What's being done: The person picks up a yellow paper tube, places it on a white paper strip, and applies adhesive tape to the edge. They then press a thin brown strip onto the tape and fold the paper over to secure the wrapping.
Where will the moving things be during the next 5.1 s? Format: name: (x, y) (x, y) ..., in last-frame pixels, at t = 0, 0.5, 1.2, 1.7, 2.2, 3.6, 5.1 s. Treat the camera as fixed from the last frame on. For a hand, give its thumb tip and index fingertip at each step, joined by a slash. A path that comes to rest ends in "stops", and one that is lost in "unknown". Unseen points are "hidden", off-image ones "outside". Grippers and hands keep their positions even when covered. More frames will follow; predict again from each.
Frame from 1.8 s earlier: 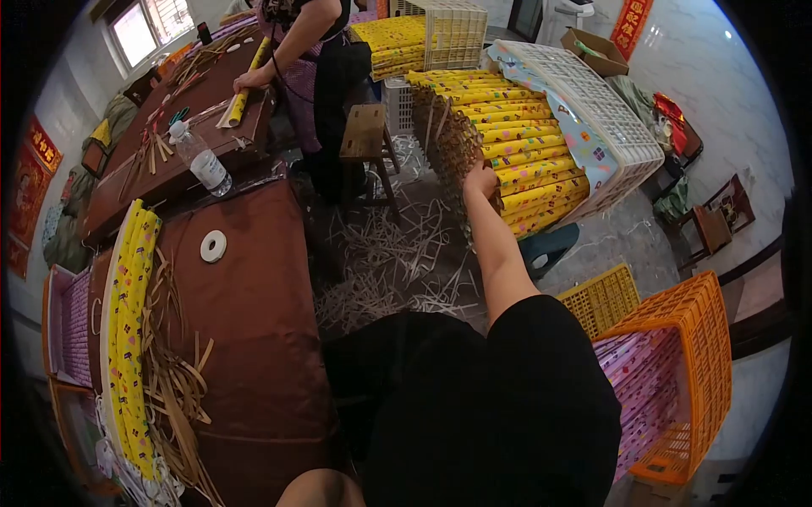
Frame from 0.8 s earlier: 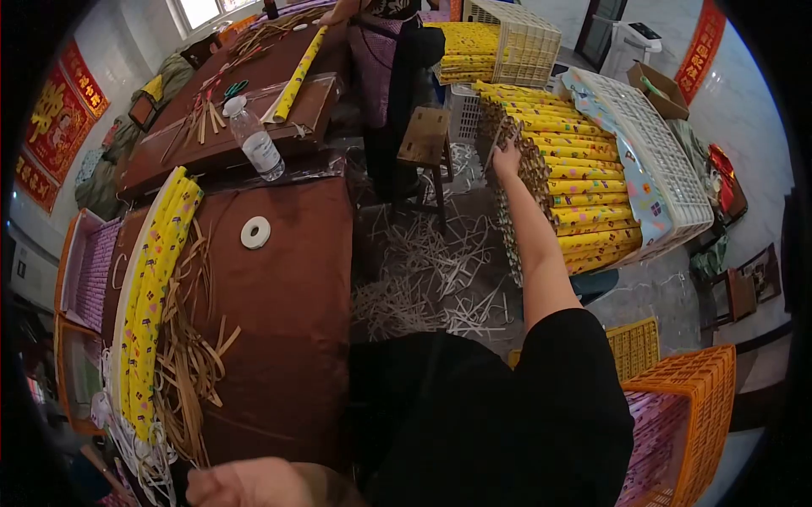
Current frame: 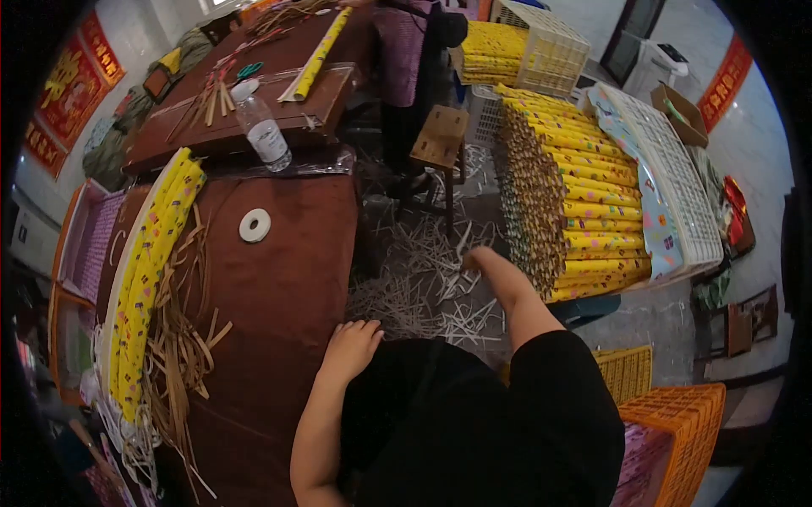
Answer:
left hand: (378, 334)/(375, 323) (369, 331)/(366, 315) (335, 321)/(314, 284) (342, 320)/(313, 284) (344, 322)/(316, 284) (342, 323)/(317, 286) (356, 325)/(318, 289)
right hand: (462, 269)/(469, 262) (462, 234)/(464, 226) (507, 139)/(509, 123) (497, 146)/(496, 126) (514, 181)/(510, 150) (534, 247)/(535, 212) (418, 227)/(419, 207)

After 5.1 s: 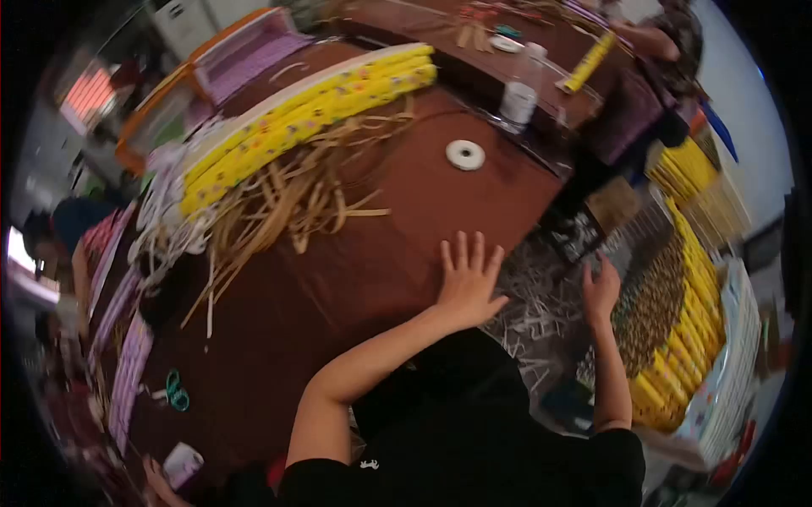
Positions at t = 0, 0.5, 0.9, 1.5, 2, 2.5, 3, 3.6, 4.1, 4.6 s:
yellow patterned paper tube with white flap: hidden hidden hidden (279, 108) (280, 104) (221, 90) (382, 276) (414, 313) (382, 346) (402, 317)
left hand: (504, 300)/(498, 249) (346, 266)/(343, 253) (356, 272)/(354, 255) (359, 271)/(357, 253) (358, 271)/(354, 252) (359, 268)/(353, 252) (321, 350)/(289, 334) (317, 398)/(320, 374) (302, 409)/(297, 388) (308, 389)/(304, 375)
right hand: (585, 264)/(595, 251) (316, 165)/(314, 157) (283, 172)/(284, 166) (274, 112)/(272, 109) (287, 109)/(284, 104) (236, 98)/(213, 91) (350, 322)/(324, 316) (408, 337)/(382, 327) (483, 252)/(477, 244) (477, 256)/(471, 250)

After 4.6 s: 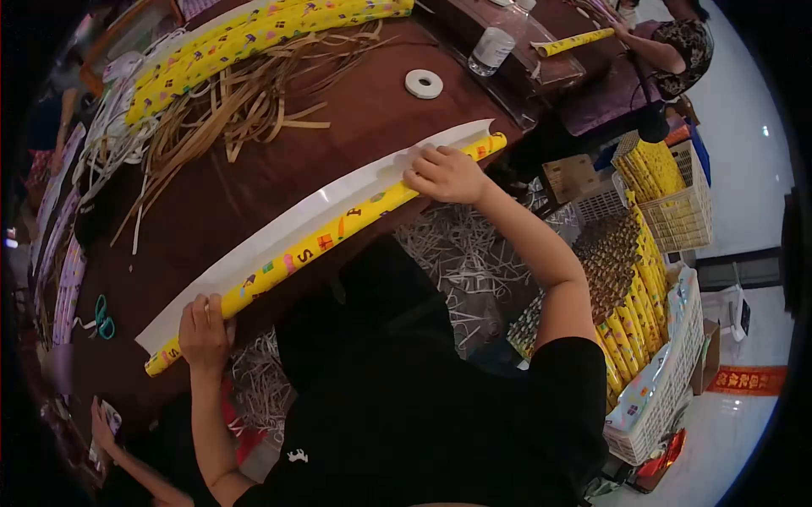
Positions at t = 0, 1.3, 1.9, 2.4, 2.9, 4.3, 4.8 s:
yellow patterned paper tube with white flap: (324, 236) (336, 245) (333, 242) (326, 245) (327, 247) (347, 242) (347, 242)
white tape roll: (424, 84) (424, 84) (424, 84) (417, 83) (177, 297) (176, 306) (178, 308)
left hand: (222, 313)/(216, 294) (258, 302)/(243, 270) (262, 300)/(247, 277) (265, 299)/(247, 277) (264, 301)/(241, 283) (194, 331)/(169, 328) unknown
right hand: (416, 183)/(410, 174) (428, 188)/(416, 163) (426, 156)/(426, 135) (411, 89)/(418, 81) (158, 274)/(177, 291) (204, 324)/(179, 309) (208, 334)/(179, 309)

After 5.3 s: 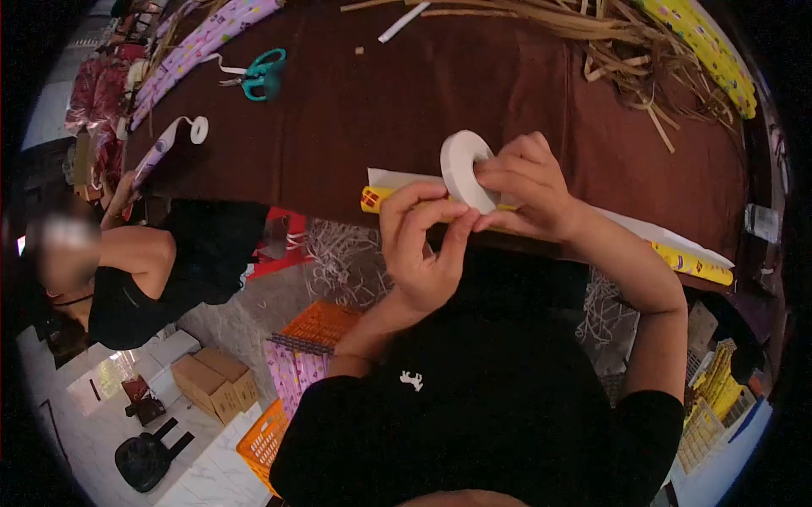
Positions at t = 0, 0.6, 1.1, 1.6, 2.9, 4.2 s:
yellow patterned paper tube with white flap: (586, 223) (586, 223) (586, 223) (586, 223) (549, 240) (562, 240)
white tape roll: (471, 172) (471, 172) (472, 163) (502, 175) (513, 180) (506, 188)
left hand: (466, 213)/(448, 195) (466, 209)/(448, 202) (423, 211)/(383, 211) (403, 189)/(373, 175) (372, 179)/(341, 154) (373, 172)/(348, 153)
right hand: (477, 231)/(476, 183) (474, 232)/(475, 186) (480, 217)/(480, 175) (500, 196)/(488, 162) (500, 201)/(487, 192) (492, 193)/(492, 187)

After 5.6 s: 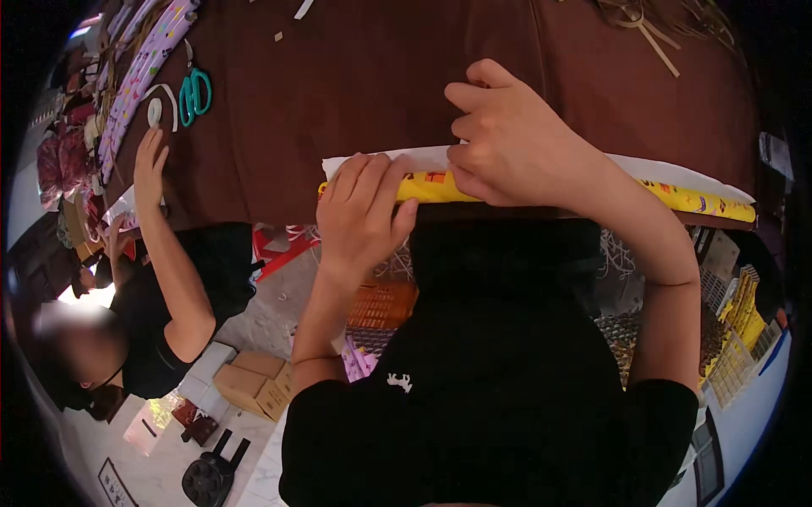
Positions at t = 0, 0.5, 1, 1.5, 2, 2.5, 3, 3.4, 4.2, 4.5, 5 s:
yellow patterned paper tube with white flap: (558, 185) (573, 181) (577, 180) (554, 191) (566, 186) (568, 188) (570, 185) (570, 185) (570, 182) (567, 180) (594, 176)
white tape roll: hidden hidden hidden (649, 175) (678, 185) (669, 179) (664, 176) (661, 173) (671, 177) (729, 202) (736, 205)
left hand: (407, 197)/(397, 160) (311, 200)/(302, 173) (455, 198)/(440, 160) (456, 199)/(447, 164) (448, 198)/(445, 163) (443, 197)/(445, 161) (446, 198)/(448, 159) (503, 200)/(489, 160) (638, 215)/(633, 176) (634, 210)/(631, 174) (629, 206)/(628, 169)
right hand: (463, 169)/(484, 162) (462, 175)/(484, 166) (463, 173)/(489, 164) (623, 189)/(641, 154) (649, 173)/(678, 160) (638, 166)/(671, 158) (637, 162)/(666, 144) (638, 159)/(665, 137) (652, 168)/(675, 156) (713, 201)/(735, 188) (710, 187)/(734, 181)

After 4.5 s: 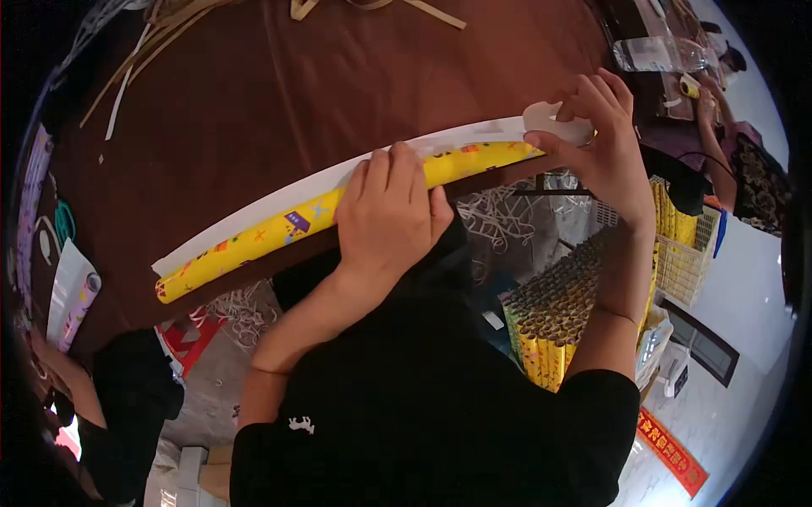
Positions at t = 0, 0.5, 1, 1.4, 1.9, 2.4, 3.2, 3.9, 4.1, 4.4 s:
yellow patterned paper tube with white flap: (368, 190) (414, 171) (420, 172) (418, 171) (414, 174) (429, 176) (399, 189) (410, 185) (445, 177) (460, 172)
white tape roll: (557, 124) (586, 124) hidden hidden hidden (575, 126) (544, 126) (548, 130) (550, 130) (596, 139)
left hand: (431, 191)/(413, 155) (425, 190)/(410, 152) (423, 186)/(411, 150) (459, 178)/(444, 149) (556, 166)/(542, 128) (277, 250)/(263, 216) (237, 272)/(229, 247) (513, 176)/(512, 144) (514, 163)/(511, 140) (509, 158)/(503, 133)
right hand: (533, 134)/(559, 104) (543, 121)/(573, 100) (537, 118)/(565, 94) (534, 115)/(560, 82) (537, 115)/(562, 82) (541, 118)/(572, 103) (516, 121)/(546, 107) (519, 123)/(551, 107) (518, 124)/(552, 107) (565, 134)/(591, 114)

